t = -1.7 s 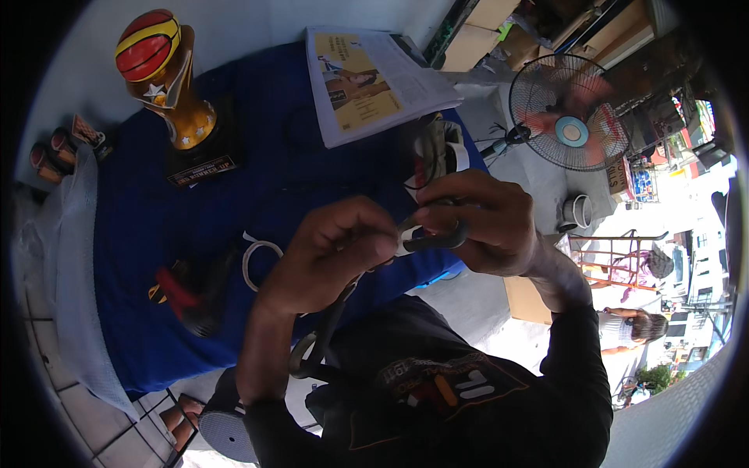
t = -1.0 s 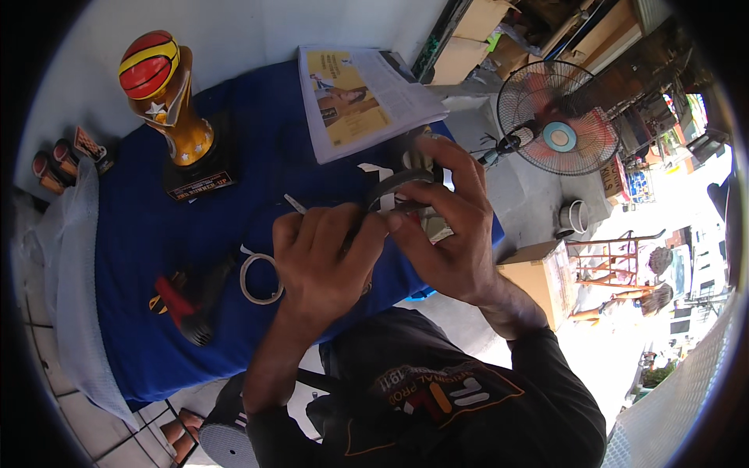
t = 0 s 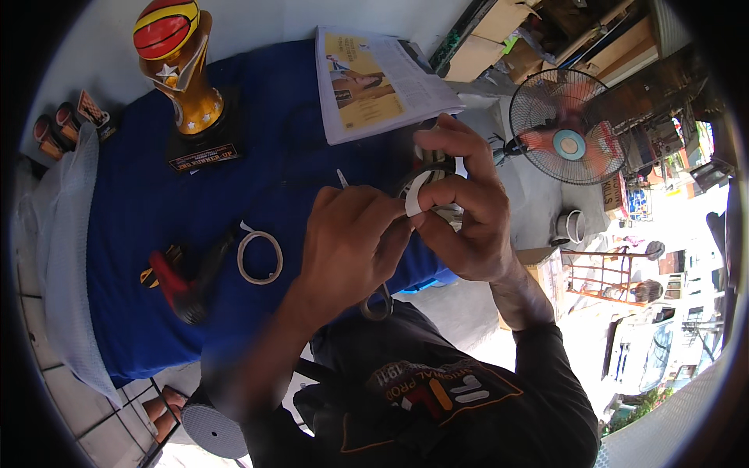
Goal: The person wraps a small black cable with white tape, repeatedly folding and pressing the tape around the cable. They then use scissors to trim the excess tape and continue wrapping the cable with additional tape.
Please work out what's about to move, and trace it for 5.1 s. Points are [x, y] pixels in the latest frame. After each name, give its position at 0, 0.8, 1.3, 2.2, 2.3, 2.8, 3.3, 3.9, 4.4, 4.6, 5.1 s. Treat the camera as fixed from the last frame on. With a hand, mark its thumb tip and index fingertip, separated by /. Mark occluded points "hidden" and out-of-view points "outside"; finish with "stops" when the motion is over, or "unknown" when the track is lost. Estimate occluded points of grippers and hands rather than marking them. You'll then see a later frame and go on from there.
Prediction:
black-handled scissors: [392, 240] [380, 288] [382, 292] [386, 263] [383, 268] [377, 267] [381, 275] [386, 279] [383, 267] [377, 257] [352, 242]
strip of white tape: [414, 195] [383, 191] [408, 225] [391, 221] [391, 223] [388, 229] [385, 236] [397, 229] [385, 219] [375, 212] [357, 219]
left hand: [399, 224]/[402, 211] [414, 230]/[406, 229] [405, 224]/[405, 213] [389, 226]/[393, 216] [388, 231]/[393, 223] [368, 222]/[385, 230] [367, 230]/[380, 224] [369, 234]/[376, 234] [375, 244]/[370, 238] [369, 238]/[361, 234] [356, 238]/[349, 222]
right hand: [423, 210]/[425, 205] [405, 205]/[399, 197] [430, 236]/[411, 224] [410, 219]/[406, 189] [408, 220]/[403, 190] [403, 228]/[398, 204] [401, 224]/[394, 210] [394, 225]/[404, 221] [386, 224]/[399, 200] [376, 215]/[399, 192] [365, 242]/[363, 222]

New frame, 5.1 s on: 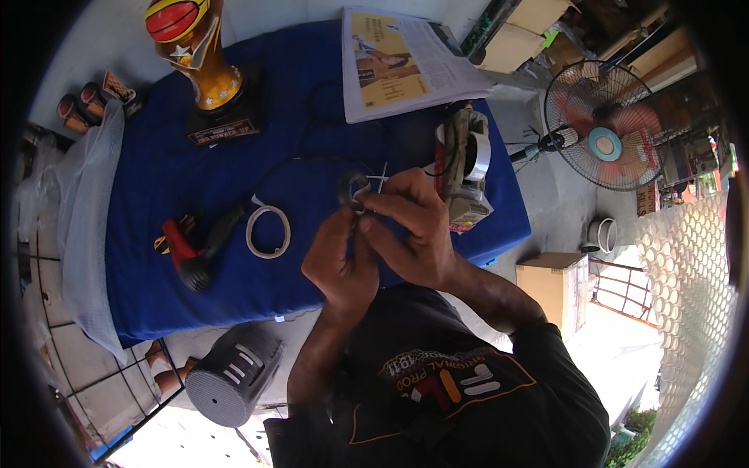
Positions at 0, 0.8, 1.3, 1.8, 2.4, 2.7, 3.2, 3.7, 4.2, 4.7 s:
black-handled scissors: [355, 222] [400, 249] [394, 260] [398, 254] [386, 231] [383, 228] [389, 242] [382, 237] [372, 236] [364, 230]
strip of white tape: [362, 199] [373, 206] [384, 245] [392, 233] [389, 230] [391, 227] [385, 231] [384, 235] [382, 240] [371, 238]
left hand: [361, 218]/[353, 201] [359, 212]/[362, 189] [372, 212]/[377, 193] [355, 241]/[370, 230] [374, 238]/[370, 228] [379, 235]/[376, 224] [366, 252]/[367, 240] [373, 255]/[367, 256] [377, 259]/[373, 256] [371, 255]/[367, 262]
right hand: [368, 224]/[366, 202] [408, 221]/[395, 213] [400, 242]/[380, 233] [399, 231]/[380, 221] [390, 234]/[390, 219] [393, 237]/[386, 224] [397, 236]/[386, 227] [390, 238]/[382, 232] [386, 247]/[381, 233] [384, 246]/[374, 224]

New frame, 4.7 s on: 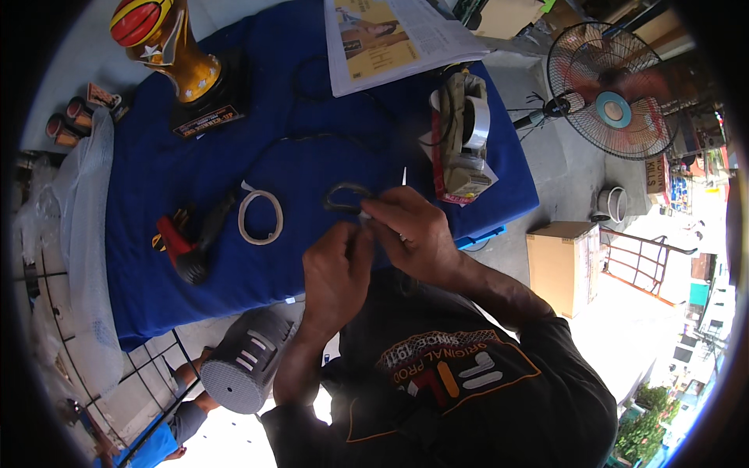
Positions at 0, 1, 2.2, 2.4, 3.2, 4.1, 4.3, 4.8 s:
black-handled scissors: [356, 208] [382, 247] [387, 248] [385, 246] [371, 222] [392, 224] [381, 220] [385, 228]
strip of white tape: [364, 216] [379, 221] [371, 210] [370, 213] [375, 226] [376, 189] [366, 195] [362, 198]
left hand: [365, 235]/[361, 242] [361, 238]/[354, 218] [360, 234]/[360, 222] [359, 238]/[354, 225] [361, 229]/[361, 211] [353, 220]/[347, 213] [348, 216]/[338, 206] [356, 210]/[354, 214]
right hand: [379, 224]/[366, 202] [369, 233]/[361, 222] [375, 220]/[380, 200] [371, 228]/[378, 215] [378, 234]/[362, 221] [381, 201]/[367, 190] [377, 200]/[363, 189] [378, 202]/[362, 200]

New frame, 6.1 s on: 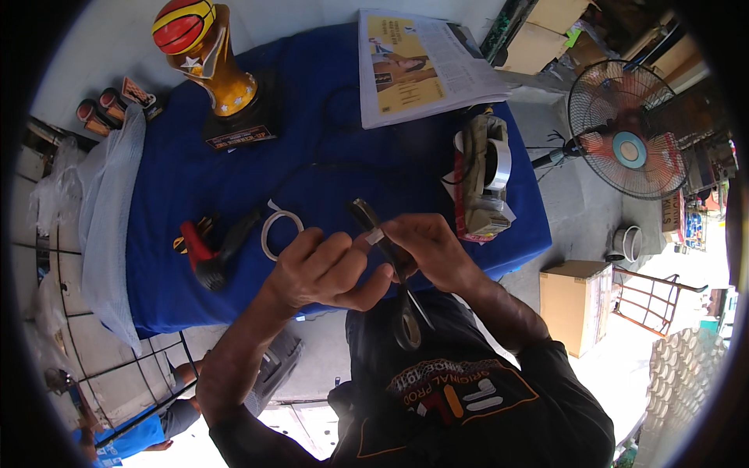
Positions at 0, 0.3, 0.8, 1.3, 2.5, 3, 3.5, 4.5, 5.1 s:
black-handled scissors: [394, 269] [394, 270] [394, 263] [398, 260] [400, 254] [390, 259] [357, 253] [389, 265] [363, 239]
strip of white tape: [373, 236] [371, 237] [369, 231] [369, 229] [390, 226] [386, 230] [358, 233] [383, 243] [366, 229]
left hand: [371, 247]/[388, 269] [367, 244]/[386, 268] [369, 245]/[384, 260] [373, 247]/[386, 260] [374, 220]/[367, 214] [388, 239]/[382, 231] [351, 226]/[344, 196] [360, 228]/[363, 208] [372, 235]/[350, 193]
right hand: [388, 224]/[378, 243] [385, 224]/[374, 239] [381, 224]/[373, 233] [381, 225]/[375, 233] [403, 224]/[397, 209] [393, 238]/[390, 218] [381, 232]/[367, 205] [377, 219]/[371, 212] [372, 246]/[369, 208]

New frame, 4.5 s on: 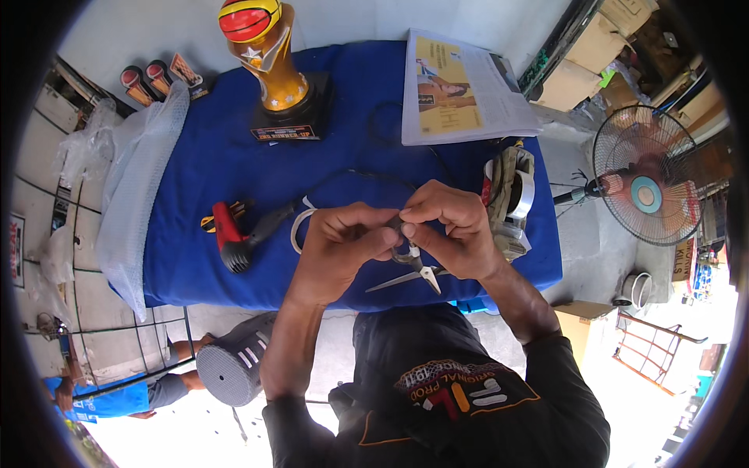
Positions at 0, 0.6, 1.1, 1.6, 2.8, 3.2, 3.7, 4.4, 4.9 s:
black-handled scissors: [419, 267] [399, 242] [378, 255] [356, 250] [373, 234] stops
thin roll of white tape: [304, 230] [304, 230] [304, 230] [304, 230] [316, 242] [437, 301] [429, 311] [260, 384] [238, 415]
strip of white tape: [413, 249] [399, 235] hidden hidden [400, 253] [400, 253] [400, 253] hidden hidden
left hand: [393, 234]/[398, 216] [402, 242]/[388, 201] [401, 265]/[384, 211] [415, 269]/[419, 244] [315, 213]/[306, 212] [406, 287]/[402, 282] [404, 299]/[405, 292] [311, 290]/[296, 288] [294, 275]/[246, 253]
right hand: [409, 229]/[406, 221] [400, 252]/[404, 217] [405, 247]/[404, 219] [430, 259]/[432, 244] [416, 275]/[428, 256] [421, 307]/[423, 277] [436, 324]/[427, 298] [340, 290]/[333, 281] [319, 260]/[317, 262]

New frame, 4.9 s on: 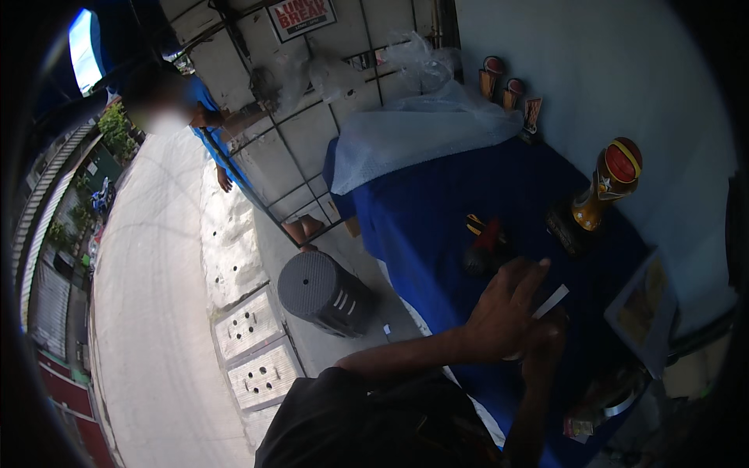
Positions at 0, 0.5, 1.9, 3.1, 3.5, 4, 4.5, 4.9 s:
thin roll of white tape: [515, 346] [525, 330] [506, 277] [537, 313] [521, 317] [512, 305] stops
strip of white tape: [550, 302] [558, 275] hidden [545, 330] [551, 361] [555, 398] [546, 403] [552, 385]
left hand: [547, 317]/[543, 280] [520, 324]/[532, 298] [529, 323]/[536, 313] [526, 343]/[533, 334] [507, 348]/[518, 342] [507, 329]/[522, 331] [521, 390]/[535, 382] [531, 385]/[543, 380]
right hand: [544, 324]/[533, 323] [532, 312]/[530, 309] [530, 323]/[535, 318] [533, 351]/[531, 353] [519, 349]/[513, 353] [551, 403]/[551, 397] [541, 402]/[546, 398] [545, 392]/[549, 387]

